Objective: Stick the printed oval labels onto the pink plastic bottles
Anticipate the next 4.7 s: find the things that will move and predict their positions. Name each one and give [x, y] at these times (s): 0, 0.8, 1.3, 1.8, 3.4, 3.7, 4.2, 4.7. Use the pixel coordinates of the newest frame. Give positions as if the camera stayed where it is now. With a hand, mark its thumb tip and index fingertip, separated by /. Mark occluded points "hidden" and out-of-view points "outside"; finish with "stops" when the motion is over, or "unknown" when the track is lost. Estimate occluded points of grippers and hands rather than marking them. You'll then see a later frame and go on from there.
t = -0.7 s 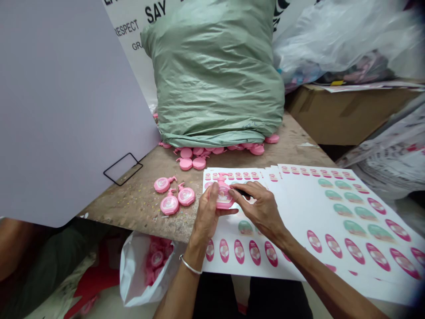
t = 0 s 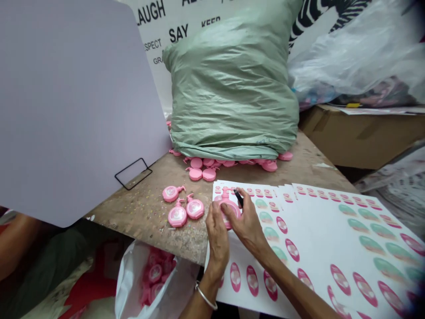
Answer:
pink plastic bottle: [228, 212] [199, 224] [195, 225] stops
pink plastic bottle: [209, 175] [208, 173] [222, 223] [222, 220] hidden [228, 223] [224, 219] [240, 228]
small black blade tool: [239, 198] [235, 210] [233, 218] [273, 222] [235, 197] [231, 196] [244, 206] [270, 224]
pink oval label: [228, 210] [207, 219] [194, 224] stops
pink oval label: hidden [221, 200] [221, 200] [221, 200] hidden [223, 202] [230, 185] [240, 225]
left hand: [221, 206]/[219, 202] [198, 216]/[198, 214] [221, 211]/[224, 208] [224, 208]/[222, 209] unknown
right hand: [227, 204]/[238, 188] [206, 176]/[214, 171] [226, 230]/[227, 207] [266, 225]/[266, 217] [232, 199]/[235, 199] [226, 199]/[232, 200] [235, 184]/[236, 189] [253, 222]/[247, 217]

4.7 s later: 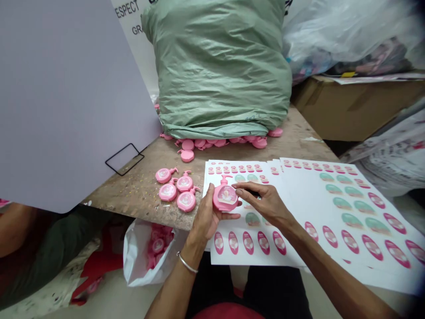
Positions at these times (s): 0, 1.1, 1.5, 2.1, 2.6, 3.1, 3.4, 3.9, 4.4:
pink plastic bottle: [225, 198] [226, 198] [228, 198] [225, 196] [185, 190] [169, 180] stops
pink plastic bottle: [187, 155] [187, 155] [187, 155] [187, 155] [187, 155] [185, 156] [188, 168] [216, 209] [218, 211]
small black blade tool: [251, 191] [251, 191] [251, 191] [260, 182] [233, 175] [213, 177] [199, 179] [297, 224] [311, 240]
white sheet of printed labels: [251, 211] [251, 211] [251, 211] [251, 211] [251, 211] [251, 211] [251, 211] [243, 207] [242, 206]
pink oval label: [226, 196] [227, 196] [228, 196] [226, 195] [186, 189] [169, 178] stops
left hand: [213, 184]/[231, 187] [212, 182]/[230, 183] [218, 183]/[230, 184] [224, 187]/[229, 185] [177, 184]/[183, 184] [158, 180]/[157, 175] [182, 178]/[183, 173] [221, 200]/[220, 199] [227, 206]/[223, 201]
right hand: [236, 191]/[232, 188] [236, 192]/[233, 188] [236, 192]/[233, 187] [247, 183]/[247, 174] [220, 177]/[226, 169] [181, 159]/[189, 153] [186, 162]/[192, 177] [279, 224]/[292, 216] [303, 233]/[298, 238]

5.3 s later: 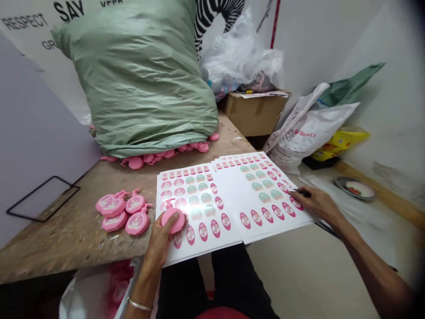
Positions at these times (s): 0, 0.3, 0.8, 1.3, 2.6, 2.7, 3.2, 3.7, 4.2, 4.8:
pink plastic bottle: [173, 221] [166, 218] [157, 219] [166, 224] [166, 225] [165, 225] [164, 226] [161, 227] [134, 230] [104, 235]
small black blade tool: [249, 200] [252, 194] [194, 208] [194, 212] [183, 216] [182, 216] [181, 217] [187, 203] [189, 192] [174, 202]
white sheet of printed labels: [234, 194] [249, 188] stops
pink oval label: hidden hidden [181, 216] [181, 216] [165, 224] [165, 224] [163, 225] [163, 225] [135, 229] [104, 234]
left hand: [180, 213]/[178, 210] [172, 211]/[170, 207] [159, 210]/[162, 209] [166, 214]/[171, 213] [149, 214]/[169, 210] [149, 214]/[169, 210] [145, 215]/[168, 210] [159, 217]/[164, 218] [145, 206]/[144, 202] [132, 211]/[132, 201]

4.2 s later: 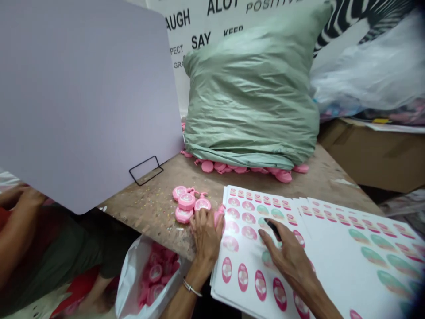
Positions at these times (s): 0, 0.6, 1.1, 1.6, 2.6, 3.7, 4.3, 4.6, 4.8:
pink plastic bottle: [206, 237] [177, 222] stops
pink plastic bottle: hidden [221, 166] [228, 218] [244, 242] [230, 220] [247, 238] stops
small black blade tool: [273, 229] [257, 233] [242, 237] [272, 267] [249, 245] [281, 245] stops
pink oval label: [207, 236] [177, 221] stops
pink oval label: [230, 244] [230, 244] hidden hidden [231, 243] [253, 240] stops
left hand: [219, 217]/[217, 212] [203, 214]/[207, 205] [219, 203]/[232, 206] [250, 241]/[246, 227] [237, 214]/[237, 214] [241, 218]/[253, 222] [241, 219]/[256, 225] [238, 218]/[253, 222] [249, 226]/[256, 225]
right hand: [264, 231]/[267, 219] [217, 168]/[217, 166] [244, 222]/[230, 213] [250, 256]/[247, 255] [246, 242]/[246, 247] [268, 239]/[262, 231] [267, 240]/[263, 232] stops

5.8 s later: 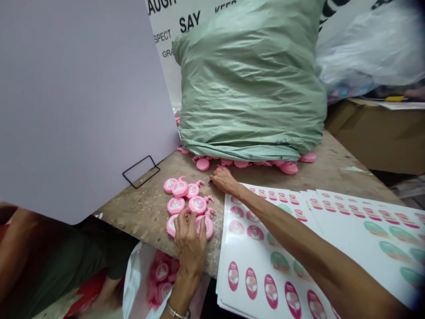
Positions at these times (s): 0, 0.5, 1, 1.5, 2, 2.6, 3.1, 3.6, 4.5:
pink plastic bottle: [219, 173] [240, 248] [245, 236] [247, 236] [247, 236] [248, 239] [260, 249] [261, 250] [186, 209]
small black blade tool: [211, 181] [249, 214] [268, 229] [271, 231] [274, 226] [291, 234] [285, 244] [283, 244] [239, 197]
pink oval label: [218, 232] [202, 226] stops
pink oval label: [255, 233] [256, 234] [257, 234] [257, 235] [258, 231] [266, 231] [259, 245] [258, 245] [188, 208]
left hand: [203, 220]/[202, 214] [239, 229]/[243, 226] [255, 229]/[247, 220] [255, 230]/[248, 223] [255, 230]/[249, 223] [239, 220]/[248, 221] [242, 223]/[259, 224] [243, 223]/[259, 225] [191, 203]/[191, 202]
right hand: [215, 181]/[211, 182] [244, 219]/[238, 214] [273, 231]/[272, 234] [272, 230]/[273, 235] [271, 229]/[275, 230] [280, 232]/[277, 228] [277, 245]/[270, 237] [273, 245]/[269, 236] [235, 197]/[238, 202]

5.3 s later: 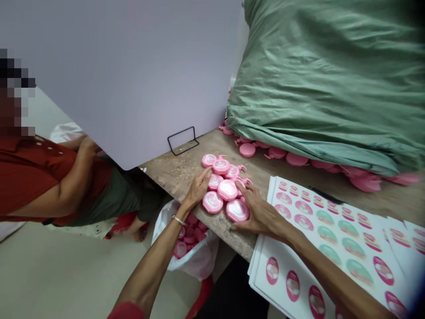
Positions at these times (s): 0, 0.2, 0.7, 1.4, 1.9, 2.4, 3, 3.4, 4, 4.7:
pink plastic bottle: [209, 160] [209, 160] [209, 160] [209, 160] [209, 160] [184, 195] hidden hidden hidden hidden
pink plastic bottle: [215, 182] [204, 197] hidden hidden hidden hidden hidden hidden hidden hidden
pink plastic bottle: [232, 172] [232, 172] [232, 172] [219, 166] hidden hidden hidden hidden hidden hidden
pink plastic bottle: [221, 166] [221, 166] [221, 166] [210, 162] [170, 225] hidden hidden hidden hidden hidden
pink plastic bottle: [212, 202] [196, 218] hidden hidden hidden hidden hidden hidden hidden hidden
pink plastic bottle: [237, 210] [218, 214] hidden hidden hidden hidden hidden hidden hidden hidden
pink plastic bottle: [228, 189] [217, 192] hidden hidden hidden hidden hidden hidden hidden hidden
pink plastic bottle: [247, 150] [247, 150] [247, 150] [247, 150] [247, 150] [247, 150] [247, 150] [246, 158] [247, 220] [257, 227]
small black blade tool: [325, 195] [325, 195] [325, 195] [325, 195] [325, 195] [325, 195] [325, 195] [325, 195] [319, 179] [303, 223]
pink oval label: [221, 164] [221, 164] [221, 164] [208, 161] hidden hidden hidden hidden hidden hidden
pink oval label: [212, 200] [196, 216] hidden hidden hidden hidden hidden hidden hidden hidden
pink oval label: [236, 209] [217, 213] hidden hidden hidden hidden hidden hidden hidden hidden
pink oval label: [228, 187] [217, 190] hidden hidden hidden hidden hidden hidden hidden hidden
left hand: [210, 174]/[216, 171] [201, 184]/[207, 185] [170, 217]/[169, 227] [204, 154]/[204, 157] [163, 213]/[168, 216] [148, 228]/[153, 230] [248, 154]/[240, 144] [262, 160]/[253, 153] [264, 222]/[255, 211] [281, 225]/[271, 218]
right hand: [233, 226]/[236, 184] [211, 226]/[212, 193] [189, 245]/[186, 232] [203, 173]/[210, 166] [171, 230]/[170, 219] [181, 196]/[181, 189] unknown

